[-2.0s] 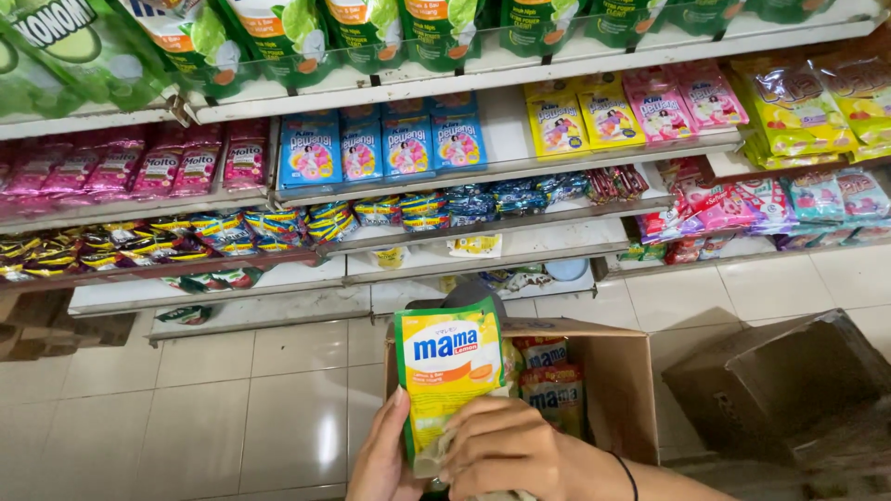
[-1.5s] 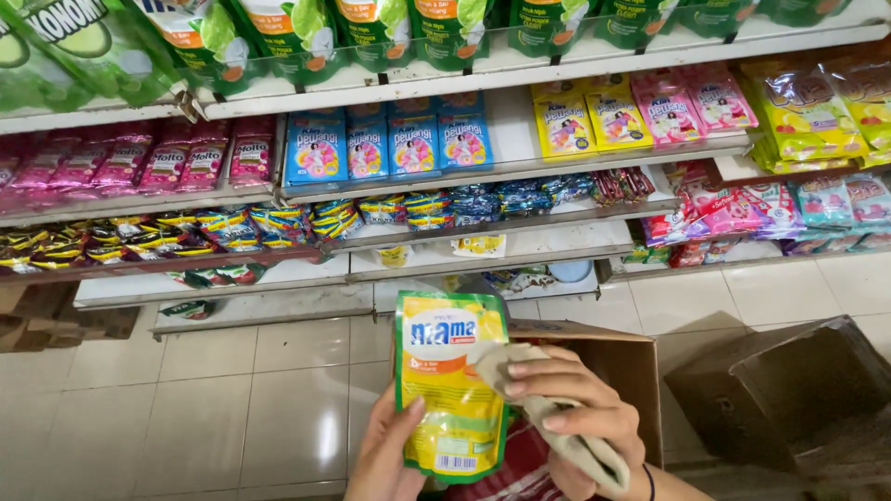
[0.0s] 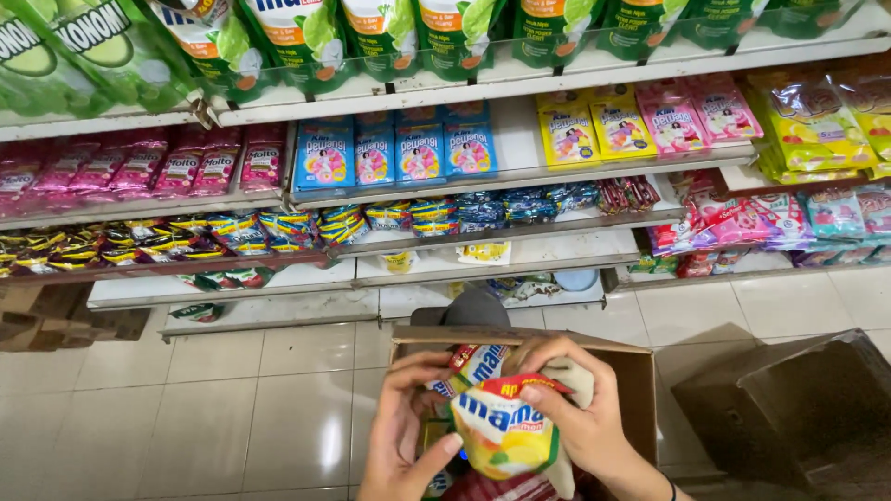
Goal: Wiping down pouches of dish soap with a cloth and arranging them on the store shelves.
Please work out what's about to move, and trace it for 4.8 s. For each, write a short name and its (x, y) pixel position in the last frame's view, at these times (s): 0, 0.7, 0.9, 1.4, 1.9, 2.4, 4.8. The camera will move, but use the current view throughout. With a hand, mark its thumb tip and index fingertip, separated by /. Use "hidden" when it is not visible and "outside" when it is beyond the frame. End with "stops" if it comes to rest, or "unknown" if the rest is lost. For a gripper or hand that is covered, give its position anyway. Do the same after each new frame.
yellow Mama Lemon dish soap pouch: (504, 426) (470, 414) (475, 397) (486, 425) (481, 400) (485, 383) (507, 393)
beige cloth: (568, 397) (519, 411) (468, 402) (492, 382) (547, 388) (474, 407) (542, 427)
left hand: (458, 436)/(439, 380) (443, 417)/(450, 394) (436, 426)/(448, 403) (457, 410)/(464, 387) (453, 406)/(459, 391) (448, 439)/(439, 399) (459, 384)/(487, 370)
right hand: (520, 389)/(526, 372) (518, 458)/(512, 432) (469, 455)/(439, 421) (491, 403)/(472, 364) (519, 392)/(546, 361) (462, 441)/(454, 391) (535, 472)/(538, 474)

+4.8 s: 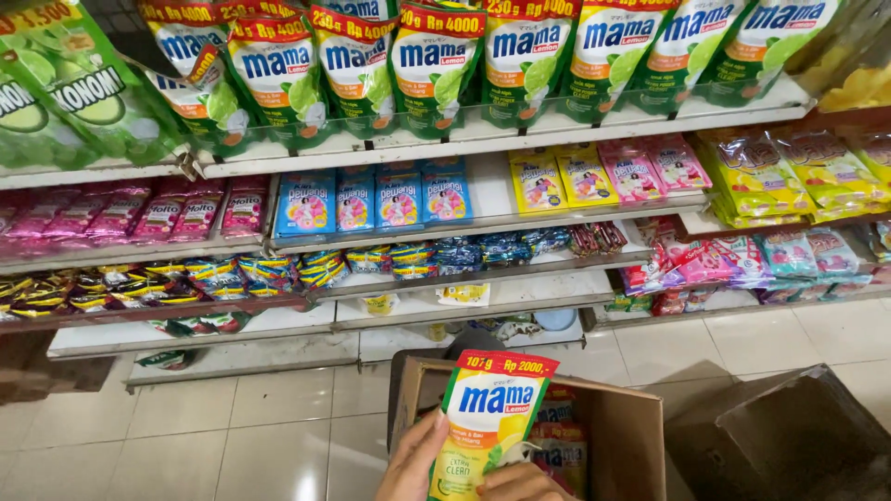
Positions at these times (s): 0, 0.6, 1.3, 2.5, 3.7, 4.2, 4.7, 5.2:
yellow Mama Lemon dish soap pouch: (487, 424) (482, 426) (464, 410) (442, 422) (440, 414) (439, 418) stops
beige cloth: (522, 459) (533, 476) (448, 473) (528, 460) (510, 411) stops
left hand: (440, 416)/(468, 403) (428, 423)/(443, 409) (430, 426)/(436, 391) (413, 429)/(419, 389) (405, 426)/(404, 389) (403, 428)/(408, 390) stops
right hand: outside (547, 486)/(541, 469) (471, 499)/(458, 474) (519, 475)/(520, 456) outside/(478, 488) outside outside outside

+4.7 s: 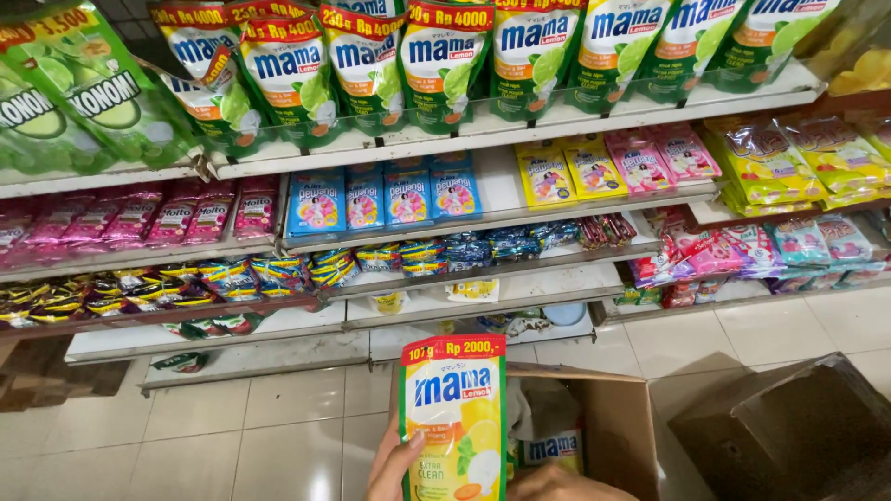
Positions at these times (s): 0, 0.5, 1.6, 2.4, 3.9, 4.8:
yellow Mama Lemon dish soap pouch: (454, 420) (454, 420) (421, 422) (446, 443) hidden (469, 453)
red checkered cloth: hidden hidden (463, 420) (482, 412) (505, 415) (532, 422)
left hand: (418, 433)/(424, 393) (419, 432)/(421, 392) (413, 431)/(439, 402) (418, 417)/(453, 401) (444, 472)/(484, 406) (473, 465)/(469, 427)
right hand: outside outside (477, 411)/(489, 362) (486, 411)/(489, 369) (479, 430)/(494, 344) (482, 449)/(493, 424)

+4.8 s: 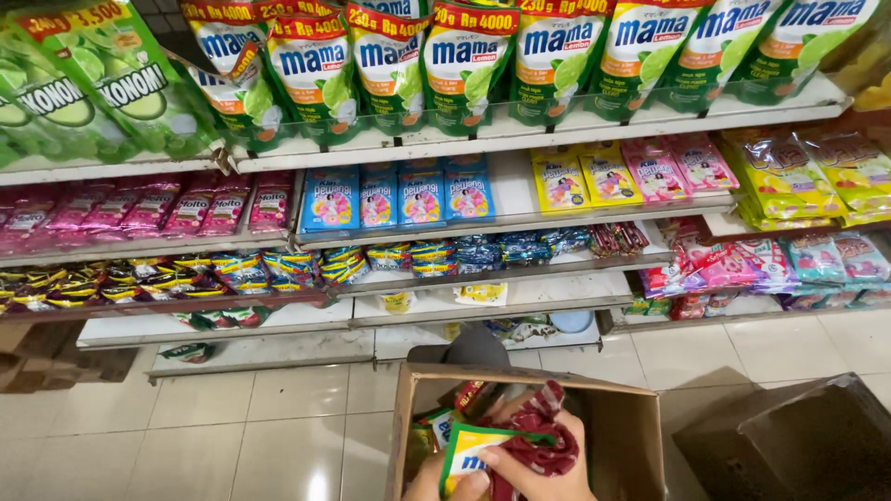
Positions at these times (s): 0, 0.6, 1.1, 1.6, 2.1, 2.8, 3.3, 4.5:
yellow Mama Lemon dish soap pouch: (471, 462) (484, 439) (468, 485) (477, 408) (433, 417) (441, 415) (457, 423) (445, 397)
red checkered cloth: (536, 434) (580, 451) (480, 441) (463, 473) (492, 431) (542, 430) (567, 454) (530, 441)
left hand: (474, 474)/(471, 435) (461, 467)/(454, 431) (442, 432)/(469, 403) (423, 439)/(449, 399) (381, 408)/(404, 359) (425, 442)/(429, 401) (426, 432)/(437, 407) (441, 424)/(435, 386)
right hand: (485, 459)/(497, 434) (532, 448)/(542, 417) (467, 480)/(459, 420) (453, 493)/(431, 444) (459, 466)/(484, 372) (500, 422)/(530, 388) outside/(550, 433) (665, 480)/(662, 454)

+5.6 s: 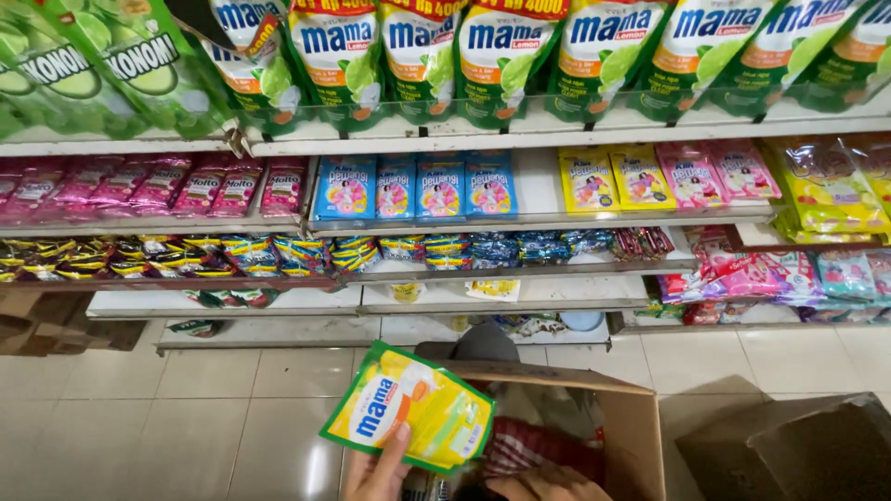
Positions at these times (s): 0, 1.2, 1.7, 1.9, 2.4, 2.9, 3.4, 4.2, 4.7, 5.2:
yellow Mama Lemon dish soap pouch: (411, 408) (530, 183) outside outside outside outside outside hidden hidden hidden
black barcode scanner: (480, 490) hidden hidden hidden hidden hidden hidden (578, 470) stops
yellow Mama Lemon dish soap pouch: hidden hidden hidden hidden hidden hidden hidden hidden (487, 414) (521, 462)
left hand: (398, 430)/(385, 394) (497, 206)/(470, 154) unknown
right hand: (518, 490)/(507, 476) (574, 208)/(555, 198) outside unknown

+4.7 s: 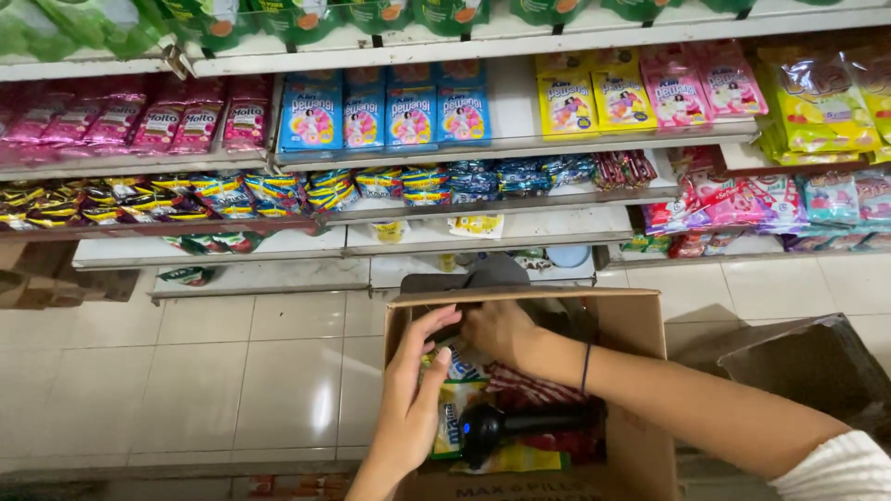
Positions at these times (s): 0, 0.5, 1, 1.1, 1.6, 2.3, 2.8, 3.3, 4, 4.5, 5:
beige cloth: (484, 315) (484, 315) (506, 329) (509, 331) (525, 341) (461, 375) (476, 365) (515, 307) (463, 250) (425, 325) (447, 314)
yellow Mama Lemon dish soap pouch: (459, 362) (473, 410) (446, 342) (448, 345) (448, 360) (430, 359) (448, 366) (441, 357) (451, 368) (445, 378) (451, 384)
left hand: (445, 350)/(449, 310) (457, 419)/(477, 344) (430, 351)/(452, 333) (426, 347)/(450, 332) (457, 377)/(443, 329) (413, 357)/(422, 334) (420, 348)/(434, 323) (399, 342)/(426, 321) (406, 347)/(448, 331) (399, 361)/(434, 334) (404, 358)/(444, 337)
right hand: (473, 346)/(479, 334) (504, 363)/(494, 343) (508, 343)/(505, 333) (510, 366)/(497, 347) (532, 361)/(514, 321) (475, 392)/(444, 378) (494, 362)/(464, 352) (538, 322)/(512, 286) (492, 285)/(439, 262) (469, 340)/(408, 330) (497, 337)/(444, 299)

